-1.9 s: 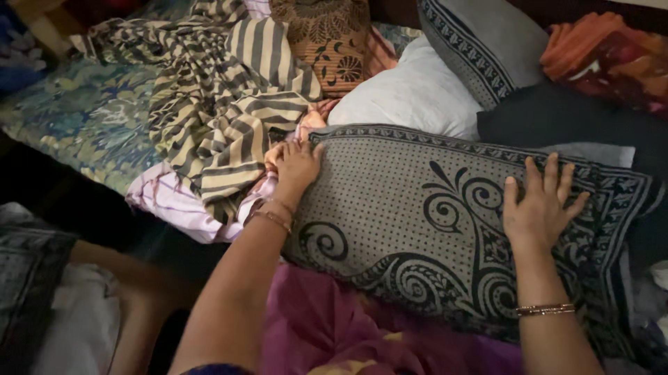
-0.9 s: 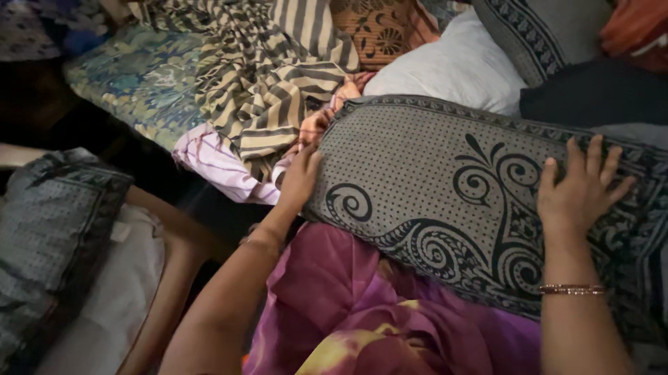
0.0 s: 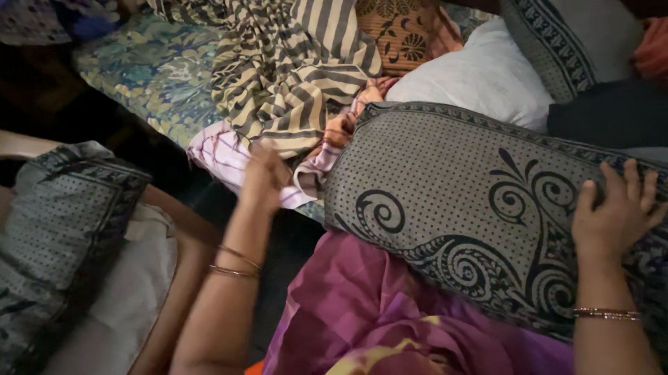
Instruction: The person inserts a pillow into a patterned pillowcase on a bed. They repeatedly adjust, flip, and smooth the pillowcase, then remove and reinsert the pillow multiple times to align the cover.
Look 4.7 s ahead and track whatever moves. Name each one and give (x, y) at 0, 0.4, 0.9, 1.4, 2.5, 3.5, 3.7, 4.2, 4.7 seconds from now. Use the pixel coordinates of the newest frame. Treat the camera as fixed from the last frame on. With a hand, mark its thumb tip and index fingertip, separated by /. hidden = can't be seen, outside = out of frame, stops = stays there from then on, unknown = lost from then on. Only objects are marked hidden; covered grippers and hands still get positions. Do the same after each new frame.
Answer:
pillow in grey and black patterned pillowcase: (506, 214) (497, 225) (480, 219) (473, 215) (460, 217) (468, 225) (470, 226) (466, 218) (463, 220)
left hand: (273, 145)/(269, 158) (338, 213)/(345, 211) (305, 150)/(312, 157) (304, 163)/(318, 171) (311, 152)/(323, 164) (326, 126)/(325, 143) (324, 134)/(324, 142) (316, 129)/(321, 132) (311, 125)/(327, 133)
right hand: (589, 185)/(604, 172) (474, 200)/(483, 175) (528, 197)/(548, 176) (496, 204)/(513, 201) (395, 178)/(401, 183) (388, 217)/(391, 216) (411, 184)/(412, 184) (413, 178)/(409, 180) (401, 179)/(398, 181)

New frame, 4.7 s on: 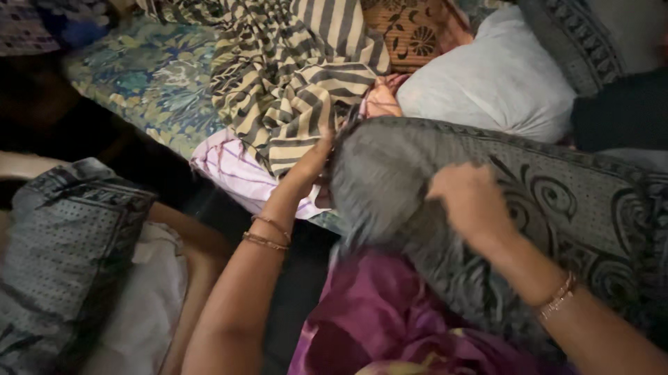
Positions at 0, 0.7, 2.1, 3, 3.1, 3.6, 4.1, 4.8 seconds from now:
pillow in grey and black patterned pillowcase: (499, 234) (483, 218) (482, 215) (482, 225) (481, 223) (481, 232) (478, 228) (499, 224)
left hand: (325, 129)/(340, 135) (330, 124)/(349, 142) (363, 145)/(337, 110) (359, 157)/(337, 132) (360, 158)/(339, 132) (355, 159)/(341, 131) (360, 154)/(349, 130) (367, 144)/(356, 121)
right hand: (430, 191)/(426, 193) (436, 143)/(443, 141) (405, 102)/(412, 101) (507, 156)/(536, 140) (508, 157)/(535, 151) (623, 156)/(618, 161) (563, 152)/(576, 159) (654, 137)/(650, 140)

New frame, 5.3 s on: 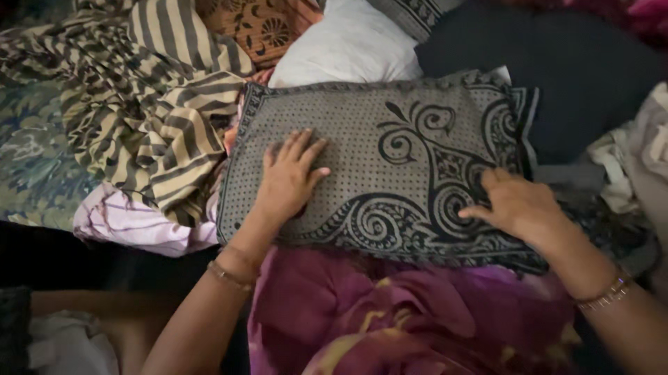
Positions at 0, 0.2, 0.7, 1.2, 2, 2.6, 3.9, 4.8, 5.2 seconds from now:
pillow in grey and black patterned pillowcase: (378, 172) (376, 171) (386, 185) (386, 185) (386, 185) (386, 185) (378, 183) stops
left hand: (325, 169)/(319, 138) (330, 169)/(323, 135) (336, 141)/(316, 116) (362, 140)/(359, 113) (388, 115)/(379, 91) (415, 213)/(408, 169) (309, 149)/(295, 124) stops
right hand: (460, 212)/(490, 183) (466, 204)/(492, 204) (524, 141)/(517, 147) (389, 138)/(402, 111) (441, 126)/(450, 105) (443, 126)/(451, 108) (494, 87)/(512, 92) (480, 100)/(505, 95) (501, 68)/(517, 73)

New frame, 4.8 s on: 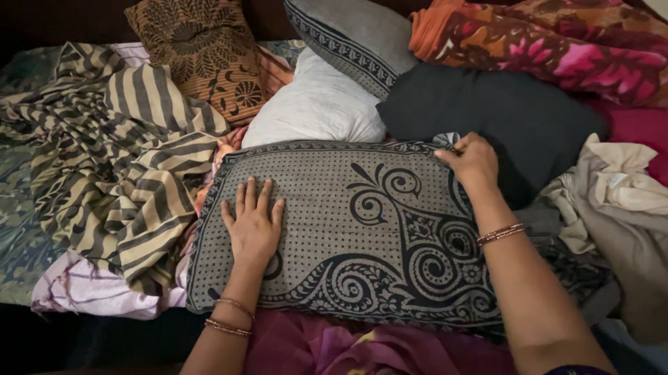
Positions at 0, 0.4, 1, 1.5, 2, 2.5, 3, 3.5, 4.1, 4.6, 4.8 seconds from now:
pillow in grey and black patterned pillowcase: (350, 231) (350, 232) (355, 231) (351, 225) (346, 225) (353, 235) (358, 207) (384, 237) (367, 239) (365, 236) (370, 240)
left hand: (280, 204)/(267, 182) (281, 204)/(267, 182) (283, 203)/(271, 180) (295, 198)/(281, 174) (221, 202)/(207, 188) (243, 177)/(218, 169) (208, 141)/(194, 145) (144, 192)/(185, 190) (290, 233)/(280, 205) stops
right hand: (437, 154)/(459, 149) (451, 127)/(465, 131) (466, 113)/(472, 114) (413, 250)/(423, 209) (483, 210)/(487, 201) (443, 188)/(451, 184) (484, 184)/(498, 149) (593, 247)/(594, 229) (488, 248)/(494, 226) (486, 207)/(513, 193) (498, 181)/(515, 176)

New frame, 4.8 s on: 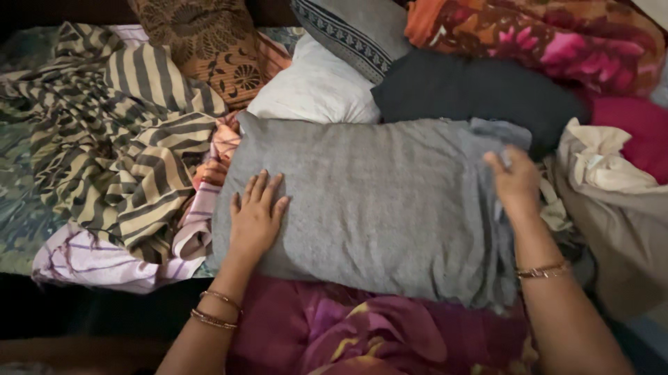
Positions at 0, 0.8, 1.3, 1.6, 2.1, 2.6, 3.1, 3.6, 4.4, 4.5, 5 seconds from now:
pillow in grey and black patterned pillowcase: (363, 208) (393, 210) (380, 207) (369, 200) (402, 207) (398, 205) (393, 205) (412, 207) (391, 188) (388, 151) (362, 204)
left hand: (285, 200)/(277, 174) (296, 196)/(286, 170) (303, 166)/(292, 146) (312, 158)/(302, 138) (302, 166)/(286, 144) (274, 170)/(257, 171) (264, 181)/(246, 179) (268, 166)/(264, 169) (245, 127)/(241, 120) (207, 97)/(205, 92) (153, 186)/(169, 186)
right hand: (486, 154)/(503, 150) (527, 189)/(531, 182) (522, 132)/(500, 146) (474, 110)/(461, 124) (552, 144)/(547, 145) (571, 247)/(559, 249) (509, 259)/(514, 247) (582, 213)/(582, 205) (514, 142)/(526, 125) (542, 98)/(555, 83) (561, 202)/(554, 212)

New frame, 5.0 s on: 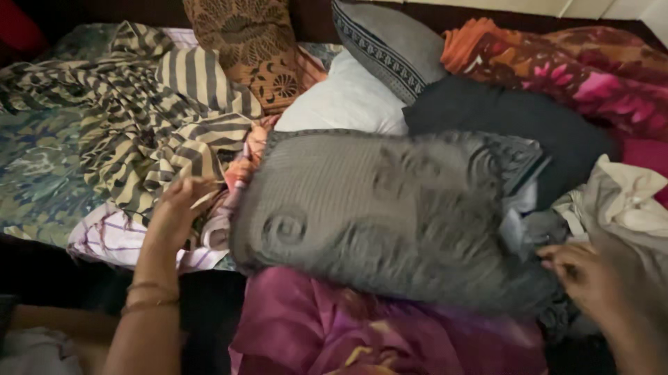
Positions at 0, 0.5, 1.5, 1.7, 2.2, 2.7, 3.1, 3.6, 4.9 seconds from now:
pillow in grey and black patterned pillowcase: (381, 217) (370, 221) (370, 221) (370, 221) (365, 225) stops
left hand: (188, 177)/(202, 178) (367, 175)/(359, 149) (280, 161)/(258, 140) (391, 170)/(378, 140) (346, 139)/(332, 150) (322, 129)/(307, 140) (312, 131)/(303, 142) (396, 201)/(393, 172) (335, 228)/(326, 194)
right hand: (580, 235)/(572, 245) (420, 170)/(424, 148) (412, 159)/(430, 144) (411, 159)/(426, 144) (360, 142)/(371, 153) (396, 142)/(411, 156) (414, 153)/(422, 161) (402, 161)/(394, 158) (398, 169)/(397, 160)

